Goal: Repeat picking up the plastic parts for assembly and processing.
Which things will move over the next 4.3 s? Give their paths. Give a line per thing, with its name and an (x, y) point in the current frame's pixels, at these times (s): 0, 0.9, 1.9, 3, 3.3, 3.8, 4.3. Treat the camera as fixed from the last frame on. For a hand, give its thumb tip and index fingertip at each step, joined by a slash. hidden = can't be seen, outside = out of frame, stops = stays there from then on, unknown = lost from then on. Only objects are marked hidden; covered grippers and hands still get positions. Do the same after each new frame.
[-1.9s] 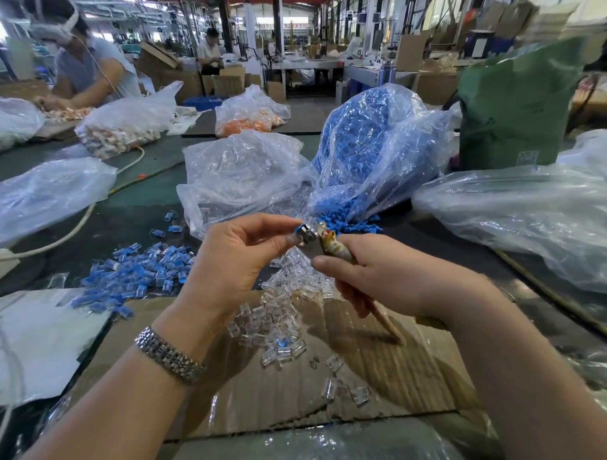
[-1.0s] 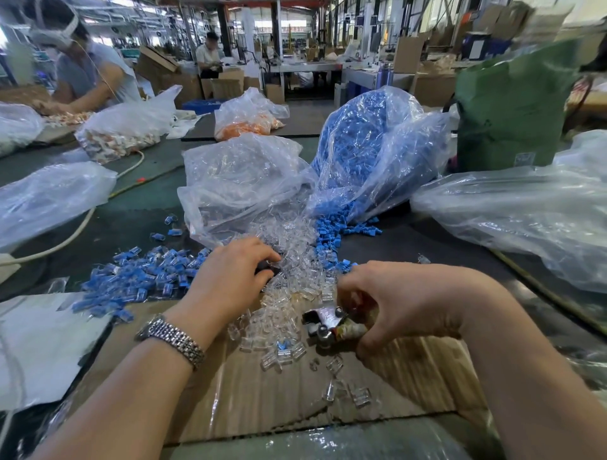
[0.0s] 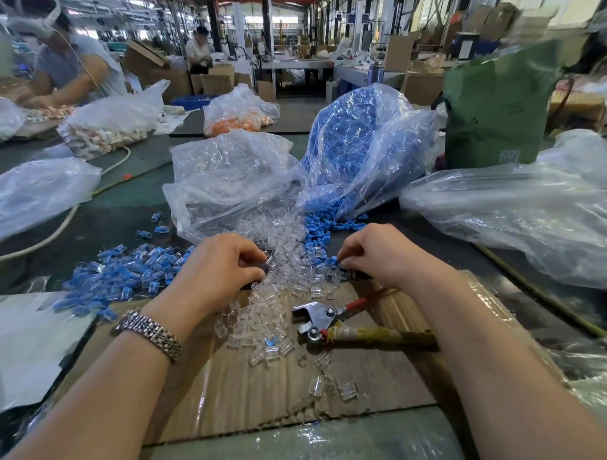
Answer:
crimping pliers with red and yellow handles: (353, 327) (353, 327) (353, 327) (332, 253) (331, 252) (323, 251) (341, 311)
small blue plastic insert: hidden (308, 236) (291, 250) (281, 228) (285, 226) (283, 231) (225, 277)
small clear plastic housing: hidden (285, 244) (287, 252) (278, 232) (279, 229) (280, 236) (224, 280)
left hand: (264, 269)/(266, 258) (281, 252)/(287, 242) (284, 262)/(293, 248) (282, 241)/(285, 225) (282, 239)/(286, 226) (283, 240)/(285, 225) (217, 257)/(230, 248)
right hand: (341, 262)/(336, 261) (314, 238)/(310, 231) (297, 252)/(291, 240) (313, 265)/(331, 279) (312, 264)/(326, 277) (293, 254)/(326, 278) (343, 333)/(345, 305)

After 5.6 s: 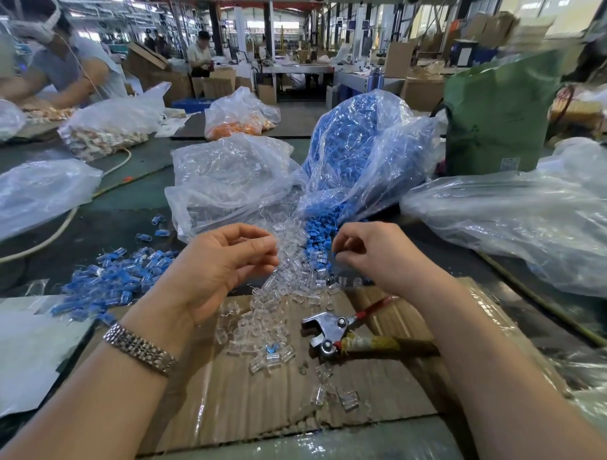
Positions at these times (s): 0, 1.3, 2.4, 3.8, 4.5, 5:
crimping pliers with red and yellow handles: (358, 337) (358, 337) (336, 265) (349, 339) stops
small blue plastic insert: (332, 256) (292, 242) (291, 239) hidden hidden hidden
small blue plastic insert: hidden hidden hidden hidden (362, 276) (327, 240)
left hand: (271, 246)/(272, 241) (279, 257)/(288, 239) (289, 251)/(290, 232) (272, 257)/(270, 256) (271, 257)/(266, 252) (289, 257)/(295, 247)
right hand: (336, 255)/(335, 254) (342, 332)/(332, 284) (318, 280)/(331, 295) (322, 333)/(330, 309) (368, 276)/(355, 273) (324, 244)/(332, 238)

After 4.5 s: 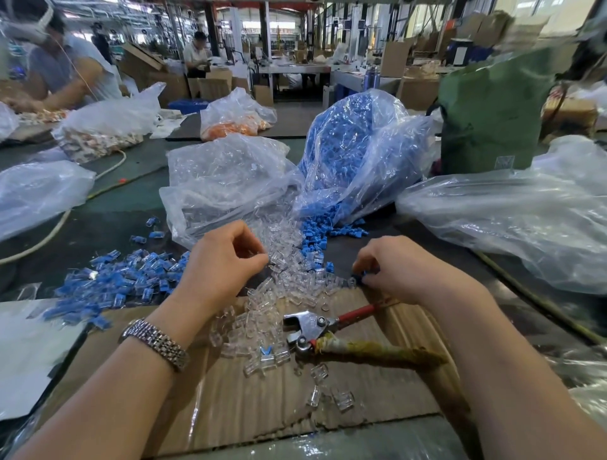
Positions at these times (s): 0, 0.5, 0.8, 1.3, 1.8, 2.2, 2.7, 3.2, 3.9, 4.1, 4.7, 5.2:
crimping pliers with red and yellow handles: (345, 340) (345, 340) (345, 340) (345, 340) (345, 340) (345, 340) (340, 342) (341, 263) (332, 257) (331, 255) (325, 257) (337, 325)
small blue plastic insert: (358, 276) (322, 240) (306, 244) (294, 256) (295, 255) (295, 255) (285, 242) (278, 233) (285, 229) (286, 226) (285, 236) (221, 282)
small clear plastic housing: hidden (292, 249) (294, 249) (290, 256) (292, 259) (291, 258) (281, 246) (277, 238) (279, 232) (280, 230) (282, 240) (220, 286)
left hand: (266, 258)/(261, 253) (284, 258)/(289, 248) (285, 249)/(296, 244) (285, 252)/(297, 252) (292, 269)/(299, 254) (290, 268)/(297, 252) (281, 253)/(286, 240) (278, 247)/(279, 230) (280, 245)/(281, 227) (282, 243)/(283, 225) (284, 248)/(286, 233) (207, 254)/(223, 244)
right hand: (364, 275)/(351, 273) (319, 244)/(327, 238) (311, 249)/(306, 238) (299, 258)/(300, 250) (303, 257)/(299, 253) (300, 258)/(298, 251) (349, 380)/(338, 318) (333, 286)/(335, 293) (314, 270)/(327, 290) (313, 270)/(326, 290) (297, 267)/(328, 291) (337, 352)/(336, 311)

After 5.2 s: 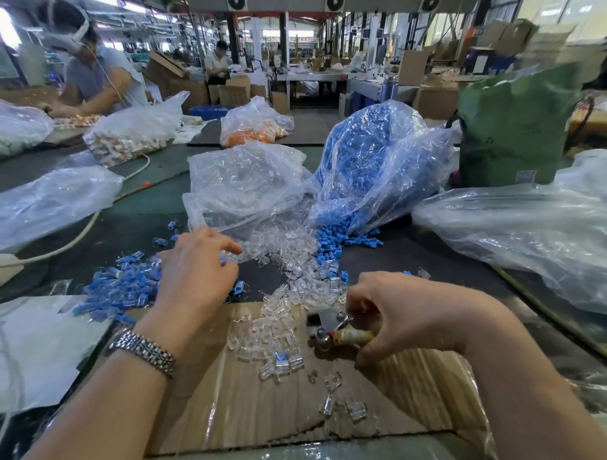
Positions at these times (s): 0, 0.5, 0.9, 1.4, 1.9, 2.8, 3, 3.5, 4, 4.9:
crimping pliers with red and yellow handles: (351, 334) (364, 342) (364, 342) (364, 342) (364, 342) (345, 325) (350, 273) (342, 270) (343, 280) (359, 348)
small blue plastic insert: hidden hidden hidden hidden (311, 258) (295, 247) (292, 240) (302, 246) (238, 288) hidden
small clear plastic housing: hidden hidden hidden (283, 259) (305, 261) (289, 248) (290, 245) (299, 250) (237, 291) hidden
left hand: (227, 259)/(242, 250) (283, 273)/(296, 262) (282, 275)/(291, 269) (280, 266)/(286, 255) (298, 265)/(308, 254) (288, 259)/(298, 245) (287, 254)/(296, 239) (297, 257)/(304, 240) (269, 247)/(273, 232) (282, 277)/(279, 274)
right hand: (351, 362)/(351, 320) (361, 270)/(339, 264) (341, 278)/(338, 273) (346, 269)/(350, 272) (319, 258)/(311, 254) (353, 340)/(359, 326) (333, 294)/(353, 302) (317, 280)/(340, 298) (320, 295)/(347, 308) (342, 270)/(342, 274)

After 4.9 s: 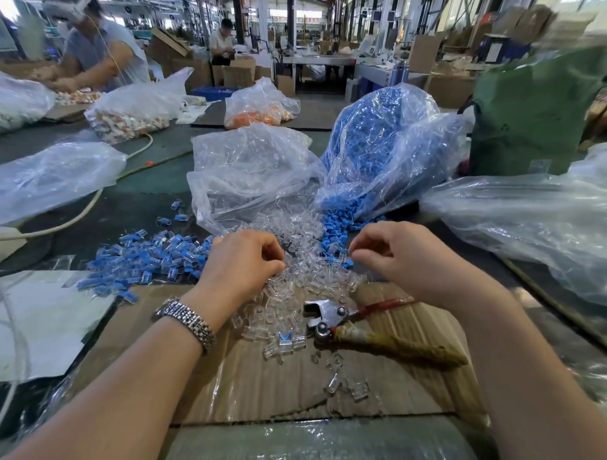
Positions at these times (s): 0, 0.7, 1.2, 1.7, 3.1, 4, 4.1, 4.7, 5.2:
crimping pliers with red and yellow handles: (364, 332) (364, 332) (364, 332) (364, 332) (350, 254) (349, 257) (351, 286) (363, 330) (363, 330)
small blue plastic insert: hidden hidden (328, 231) (315, 236) (299, 218) hidden hidden hidden hidden
small clear plastic housing: hidden (286, 244) (297, 239) (306, 238) (292, 221) hidden hidden hidden hidden
left hand: (288, 259)/(285, 256) (285, 244)/(274, 241) (293, 250)/(293, 240) (303, 256)/(312, 239) (295, 232)/(299, 214) (286, 229)/(288, 211) (260, 230)/(265, 216) (272, 248)/(283, 234) (285, 260)/(282, 254)
right hand: (349, 254)/(349, 257) (346, 262)/(343, 261) (331, 236)/(328, 230) (324, 235)/(321, 227) (336, 273)/(344, 282) (322, 274)/(350, 286) (340, 312)/(360, 299) (335, 277)/(345, 278) (356, 255)/(331, 249)

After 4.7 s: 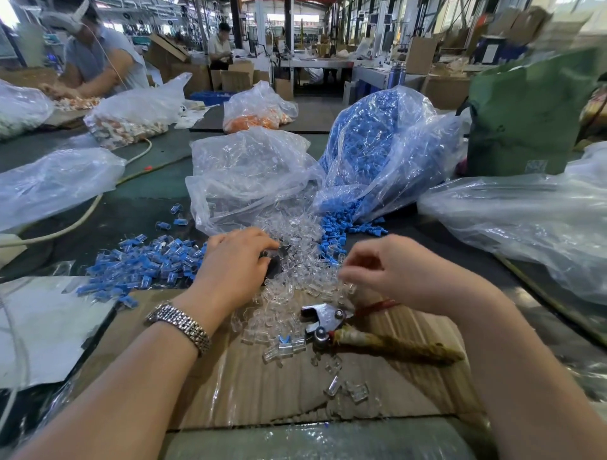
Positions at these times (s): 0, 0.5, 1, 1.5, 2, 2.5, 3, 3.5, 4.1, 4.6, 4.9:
crimping pliers with red and yellow handles: (362, 332) (362, 332) (362, 332) (362, 332) (362, 332) (362, 332) (346, 303) (348, 255) (341, 254) (345, 321) (343, 326)
small blue plastic insert: hidden hidden (341, 237) (317, 236) (305, 238) (308, 240) (287, 221) (303, 228) (300, 231) hidden hidden
small clear plastic housing: hidden hidden hidden (298, 243) (300, 241) (300, 240) (281, 223) (299, 232) (297, 236) hidden hidden
left hand: (270, 251)/(281, 237) (283, 263)/(280, 257) (273, 255)/(277, 255) (294, 250)/(300, 242) (294, 239)/(309, 234) (297, 251)/(309, 237) (280, 233)/(289, 219) (299, 239)/(306, 223) (295, 242)/(301, 229) (236, 245)/(257, 234) (266, 258)/(284, 250)
right hand: (333, 280)/(343, 281) (354, 258)/(330, 252) (350, 233)/(341, 231) (322, 239)/(321, 229) (312, 239)/(309, 231) (319, 270)/(325, 243) (348, 319)/(352, 310) (329, 269)/(340, 282) (312, 256)/(338, 284) (345, 347)/(338, 310) (332, 358)/(330, 307)

